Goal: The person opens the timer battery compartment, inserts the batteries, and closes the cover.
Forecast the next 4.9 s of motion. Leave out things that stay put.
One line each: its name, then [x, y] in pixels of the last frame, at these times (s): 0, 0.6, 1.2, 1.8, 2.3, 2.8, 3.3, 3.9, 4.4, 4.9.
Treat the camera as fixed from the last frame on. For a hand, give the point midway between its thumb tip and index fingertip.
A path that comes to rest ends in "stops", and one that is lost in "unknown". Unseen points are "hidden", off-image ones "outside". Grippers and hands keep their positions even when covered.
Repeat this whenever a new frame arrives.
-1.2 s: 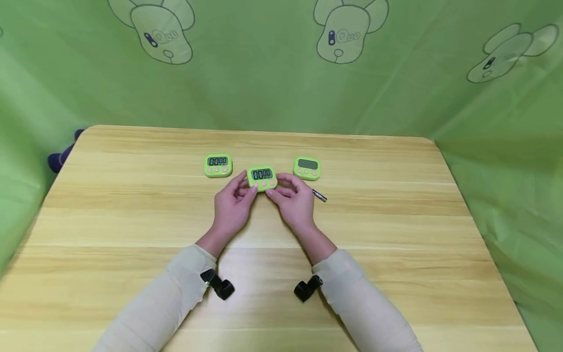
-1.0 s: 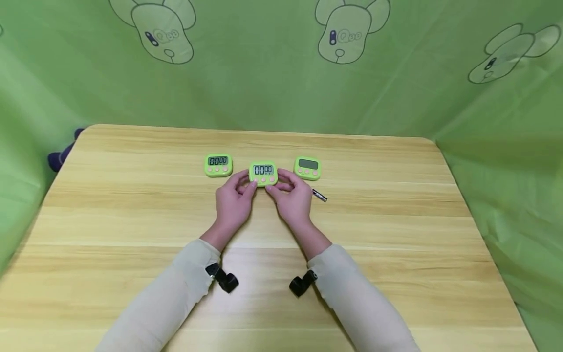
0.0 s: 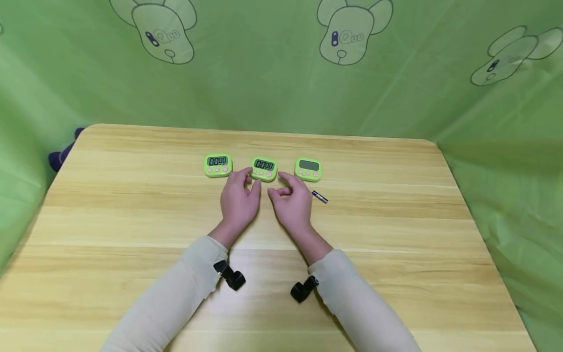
green digital timer: [308, 169] [308, 169] [308, 169] [309, 168] [312, 170] [296, 187] [282, 195] [283, 201] stops
left hand: [270, 174] [270, 176] [303, 185] [314, 171] [315, 175] [296, 191] [287, 193] [292, 195] stops
right hand: [288, 181] [284, 183] [333, 188] [334, 172] [335, 175] [320, 194] [305, 206] [305, 198] stops

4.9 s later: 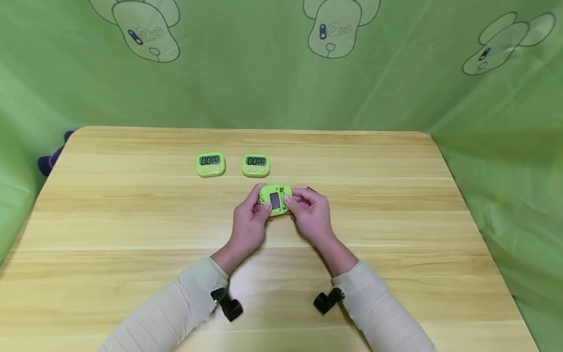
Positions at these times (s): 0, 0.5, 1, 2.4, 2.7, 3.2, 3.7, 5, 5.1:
small black battery: [311, 190] hidden hidden [306, 196] [291, 197] [281, 197] [282, 198] [277, 189] [277, 189]
right hand: [299, 195] [304, 193] [307, 195] [321, 193] [305, 198] [296, 201] [295, 202] [301, 190] [302, 192]

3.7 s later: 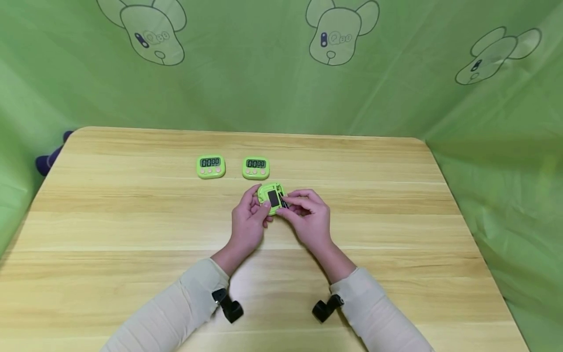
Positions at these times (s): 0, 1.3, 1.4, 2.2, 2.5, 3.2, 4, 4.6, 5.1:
green digital timer: [272, 198] [268, 195] [268, 195] [257, 192] [251, 190] [255, 192] [258, 192] stops
small black battery: [282, 200] [277, 192] [277, 191] [265, 186] [258, 184] [263, 186] [267, 189] [269, 190] [268, 184]
green battery cover: [289, 201] [289, 201] [289, 201] hidden hidden [294, 191] [292, 193] [288, 188] [274, 193]
left hand: [279, 192] [277, 191] [275, 190] [262, 188] [255, 187] [260, 188] [264, 188] stops
right hand: [294, 205] [300, 193] [301, 194] [284, 199] [277, 192] [303, 191] [303, 194] [302, 187] [292, 195]

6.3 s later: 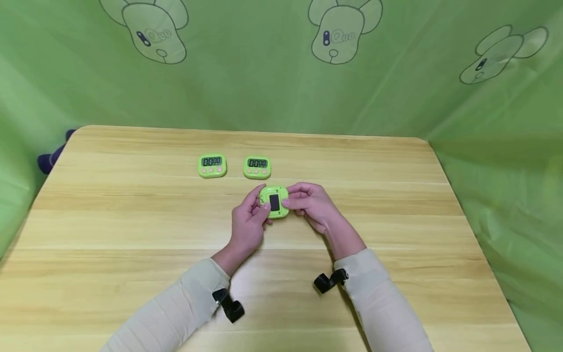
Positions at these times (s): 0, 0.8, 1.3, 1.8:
green digital timer: [274, 201] [269, 193] [280, 192] [298, 174]
left hand: [282, 194] [275, 188] [289, 193] [304, 178]
right hand: [297, 197] [292, 192] [303, 194] [319, 178]

